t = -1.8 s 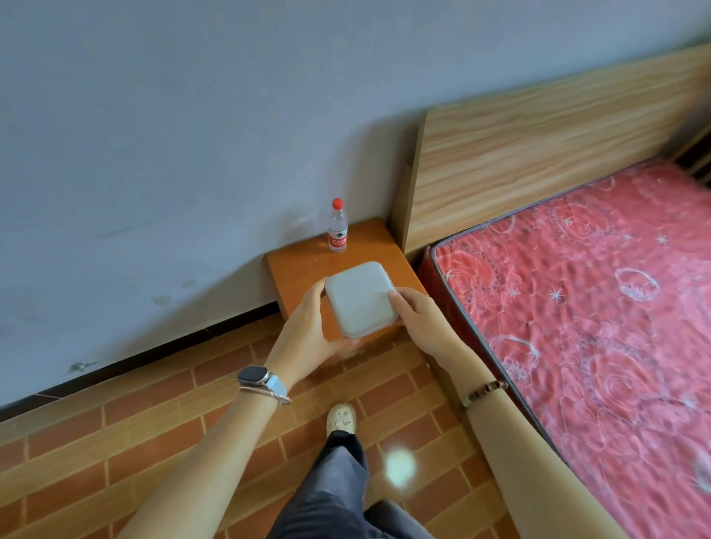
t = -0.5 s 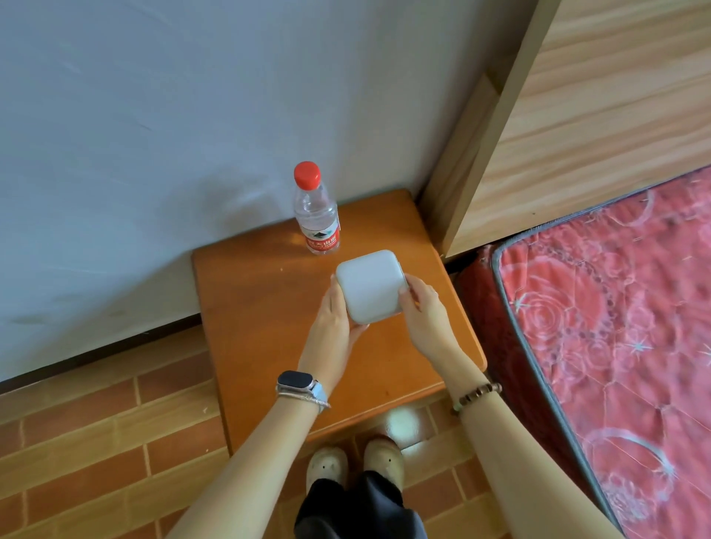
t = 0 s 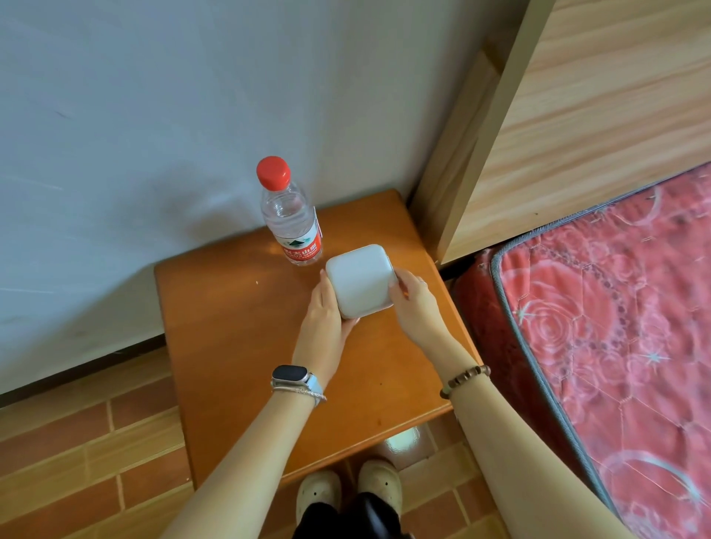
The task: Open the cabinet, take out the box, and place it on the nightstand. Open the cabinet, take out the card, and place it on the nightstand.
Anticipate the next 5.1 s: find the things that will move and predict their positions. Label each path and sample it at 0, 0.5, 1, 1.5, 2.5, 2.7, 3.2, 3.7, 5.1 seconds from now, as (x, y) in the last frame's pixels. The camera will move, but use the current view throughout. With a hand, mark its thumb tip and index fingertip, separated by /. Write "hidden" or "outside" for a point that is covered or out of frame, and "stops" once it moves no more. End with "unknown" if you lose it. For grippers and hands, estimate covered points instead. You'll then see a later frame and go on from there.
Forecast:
left hand: (359, 315)/(327, 267) (354, 315)/(329, 273) (290, 380)/(283, 364) (306, 530)/(302, 456) unknown
right hand: (396, 278)/(391, 267) (391, 279)/(397, 259) (477, 363)/(466, 332) outside unknown

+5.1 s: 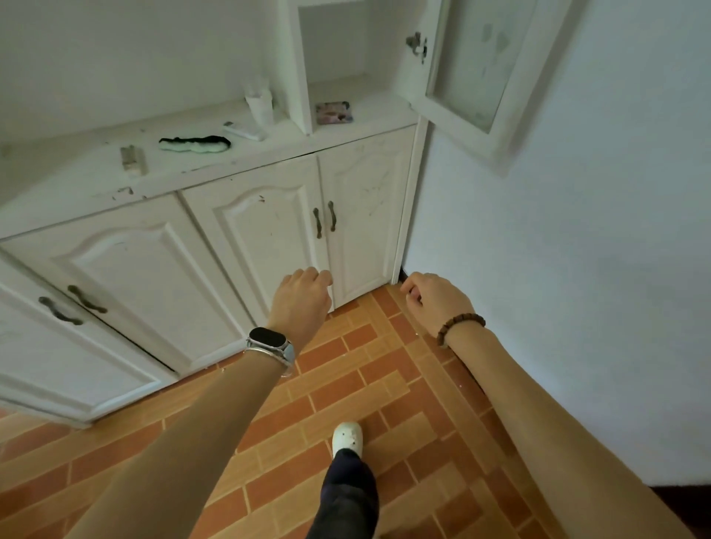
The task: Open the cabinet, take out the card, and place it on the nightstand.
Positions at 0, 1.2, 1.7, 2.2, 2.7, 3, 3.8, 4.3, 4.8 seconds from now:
pink and blue patterned card packet: (333, 112) (333, 112) (333, 112) (335, 109) (333, 111) (336, 102) (335, 147) (290, 207) (261, 348)
left hand: (320, 286)/(328, 278) (344, 140)/(349, 135) (350, 125)/(348, 116) (340, 124)/(336, 114) (339, 123)/(336, 112) (341, 124)/(335, 110) (349, 154)/(327, 144) (321, 217)/(292, 206) (321, 353)/(277, 368)
right hand: (413, 291)/(404, 288) (394, 135)/(389, 135) (377, 106)/(373, 103) (351, 97)/(351, 90) (344, 99)/(350, 97) (344, 98)/(345, 100) (345, 136)/(345, 140) (301, 191)/(297, 193) (273, 323)/(266, 324)

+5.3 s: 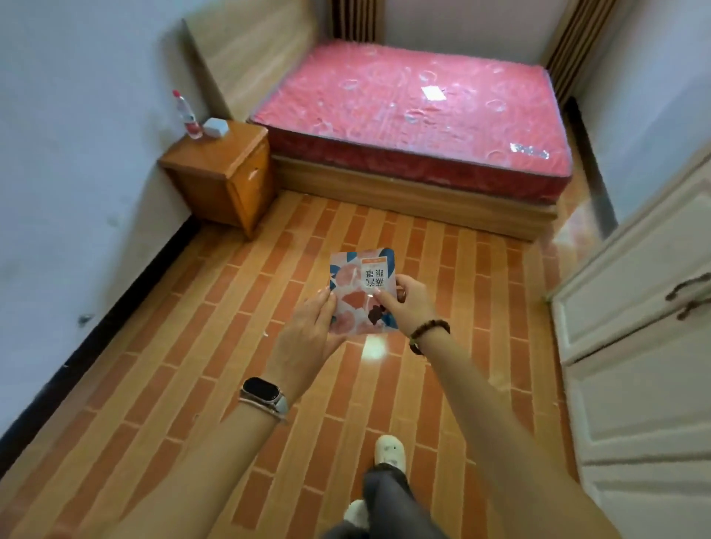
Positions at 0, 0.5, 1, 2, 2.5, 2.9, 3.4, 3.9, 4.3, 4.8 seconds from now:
pink and blue patterned card packet: (362, 291) (273, 225) (244, 181) (206, 94) (202, 63) (202, 60) (180, 53) (185, 82) (205, 131) (206, 137)
left hand: (340, 339)/(335, 302) (272, 283)/(253, 244) (241, 236)/(221, 200) (200, 112)/(189, 109) (206, 85)/(193, 75) (201, 92)/(189, 75) (181, 72)/(169, 62) (186, 98)/(179, 93) (205, 136)/(198, 139) (214, 146)/(207, 152)
right hand: (376, 289)/(378, 286) (285, 221)/(286, 219) (254, 176)/(255, 175) (217, 98)/(219, 100) (211, 69)/(212, 72) (210, 66)/(213, 70) (190, 61)/(193, 65) (194, 89)/(198, 93) (212, 134)/(213, 137) (219, 144)/(218, 144)

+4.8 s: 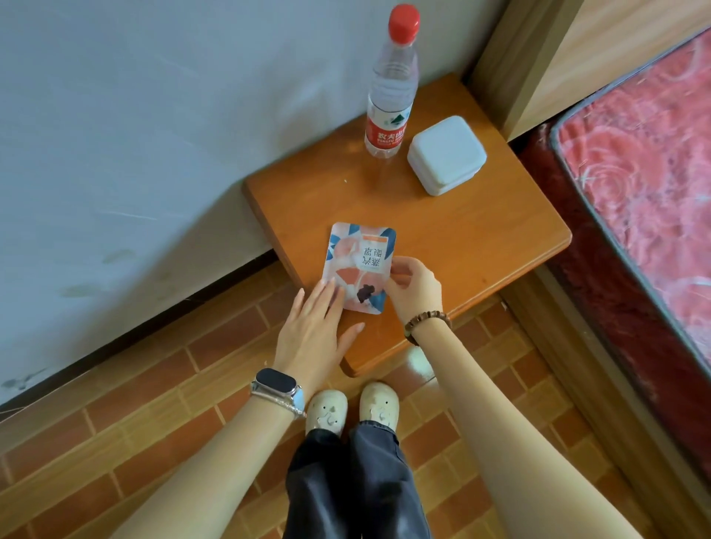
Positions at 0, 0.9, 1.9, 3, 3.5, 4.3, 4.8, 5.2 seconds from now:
pink and blue patterned card packet: (359, 267) (357, 260) (327, 234) (330, 206) stops
water bottle with red cap: (392, 89) (392, 89) (392, 89) (392, 89) (390, 95) (367, 112) (368, 123) (368, 123)
left hand: (360, 321)/(341, 287) (336, 252)/(328, 221) (328, 277)/(305, 245) (378, 125)/(346, 85) (405, 100)/(381, 61) (382, 117)/(357, 79) (355, 129)/(335, 101) (341, 214)/(324, 160)
right hand: (388, 276)/(389, 263) (377, 335)/(377, 292) (353, 288)/(348, 251) (405, 144)/(439, 104) (390, 111)/(413, 76) (371, 127)/(389, 94) (428, 147)/(442, 111) (535, 162)/(531, 143)

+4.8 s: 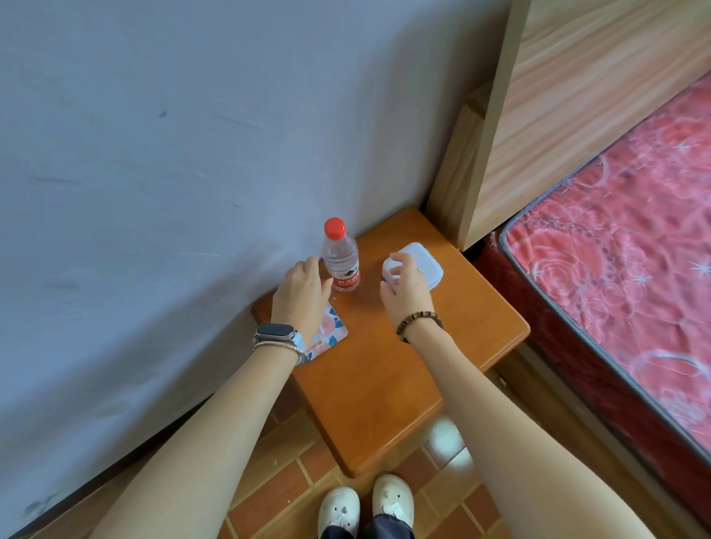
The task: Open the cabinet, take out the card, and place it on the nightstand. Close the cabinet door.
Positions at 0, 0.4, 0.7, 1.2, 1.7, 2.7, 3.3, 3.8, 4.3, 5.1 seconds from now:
left hand: (330, 276)/(315, 257) (318, 355)/(303, 320) (308, 401)/(290, 361) (307, 458)/(321, 401) outside unknown
right hand: (386, 282)/(393, 255) (438, 319)/(438, 302) (523, 385)/(519, 359) outside/(601, 523) unknown

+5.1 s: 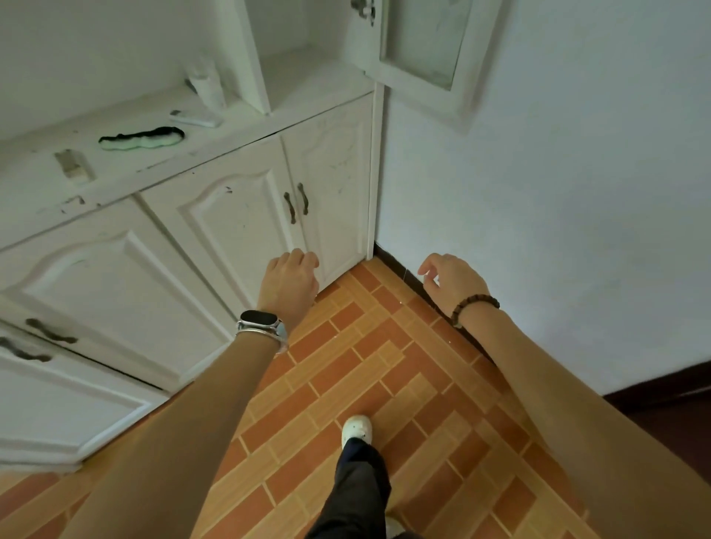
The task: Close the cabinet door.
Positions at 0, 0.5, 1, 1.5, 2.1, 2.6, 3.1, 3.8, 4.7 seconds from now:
white glass-paneled cabinet door: (428, 42) (428, 42) (428, 42) (428, 42) (428, 42) (428, 42) outside outside outside
left hand: (307, 272)/(312, 264) (322, 184)/(326, 177) (339, 156)/(343, 149) (357, 81)/(361, 74) outside outside outside outside outside
right hand: (429, 273)/(422, 271) (413, 188)/(409, 186) (425, 141)/(419, 142) (435, 49)/(428, 48) outside outside outside outside outside

